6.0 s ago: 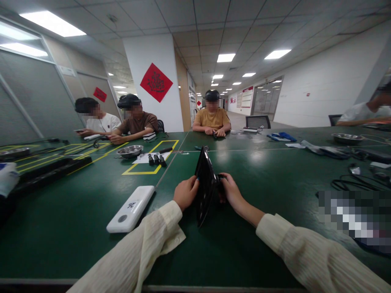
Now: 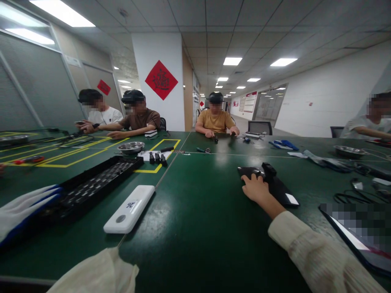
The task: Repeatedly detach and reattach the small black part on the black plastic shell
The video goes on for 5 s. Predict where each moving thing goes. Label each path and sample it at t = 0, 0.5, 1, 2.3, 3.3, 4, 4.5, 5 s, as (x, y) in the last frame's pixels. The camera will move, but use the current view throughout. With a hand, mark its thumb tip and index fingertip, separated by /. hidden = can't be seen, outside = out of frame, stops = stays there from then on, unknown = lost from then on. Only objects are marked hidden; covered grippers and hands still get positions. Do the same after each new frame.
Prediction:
black plastic shell: (271, 186) (288, 182) (294, 182) stops
small black part: (269, 172) (286, 168) (294, 168) (295, 167) (280, 159) (184, 198) stops
right hand: (245, 186)/(243, 179) (266, 179)/(261, 176) (269, 179)/(267, 178) (292, 168)/(298, 170) (279, 163)/(282, 157) (190, 215)/(185, 196) (267, 171)/(282, 162) (269, 175)/(287, 171)

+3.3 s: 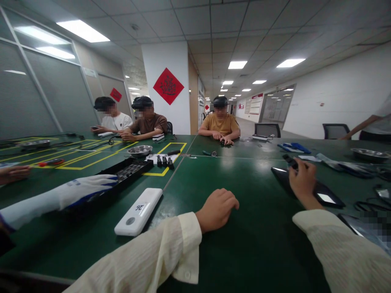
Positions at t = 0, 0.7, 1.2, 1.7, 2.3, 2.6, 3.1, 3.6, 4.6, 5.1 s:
black plastic shell: (309, 188) (309, 188) (311, 189) (308, 188) (267, 168) (225, 182) (226, 195) stops
small black part: (291, 163) (192, 202) (190, 201) (190, 201) (190, 201) (190, 201) (190, 201) (190, 201) (190, 201) (188, 199)
tiny silver screw: hidden hidden hidden hidden hidden (300, 181) (293, 180) (288, 180) (263, 183) (245, 185)
left hand: (229, 207)/(237, 210) (257, 253)/(257, 250) (254, 251)/(252, 246) (253, 248)/(255, 245) (254, 248)/(255, 245) (253, 252)/(252, 246) (253, 253)/(255, 248) (253, 250)/(255, 245) (259, 264)/(261, 259) outside
right hand: (290, 167)/(293, 160) (198, 219)/(192, 199) (277, 175)/(293, 166) (279, 179)/(299, 175) (248, 175)/(265, 167) (210, 198)/(223, 187) (265, 173)/(267, 164) (286, 182)/(286, 183) (237, 180)/(231, 175) (192, 206)/(186, 197)

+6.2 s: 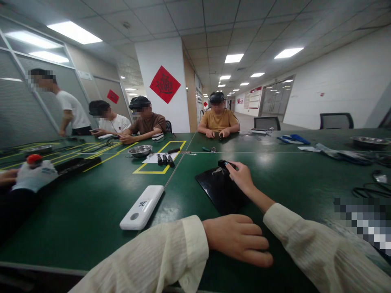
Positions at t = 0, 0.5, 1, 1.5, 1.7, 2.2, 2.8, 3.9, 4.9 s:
black plastic shell: (224, 189) (224, 189) (224, 189) (224, 189) (224, 189) (224, 192) (224, 192) (235, 177) (227, 182)
left hand: (263, 262)/(265, 257) (262, 257)/(263, 253) (261, 254)/(263, 251) (261, 255)/(263, 251) (257, 245)/(263, 244) (210, 175)/(219, 179) (214, 177)/(218, 183) (203, 173)/(207, 178) (215, 181)/(215, 186)
right hand: (227, 163)/(226, 163) (231, 165)/(230, 163) (229, 168)/(228, 161) (246, 174)/(245, 176) (247, 169)/(246, 171) (224, 174)/(221, 175) (222, 176)/(217, 172) (244, 166)/(239, 169) (237, 180)/(235, 182)

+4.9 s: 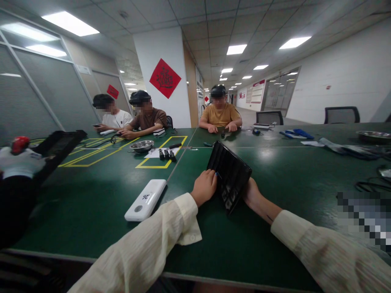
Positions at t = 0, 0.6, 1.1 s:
black plastic shell: (229, 176) (225, 177) (221, 180)

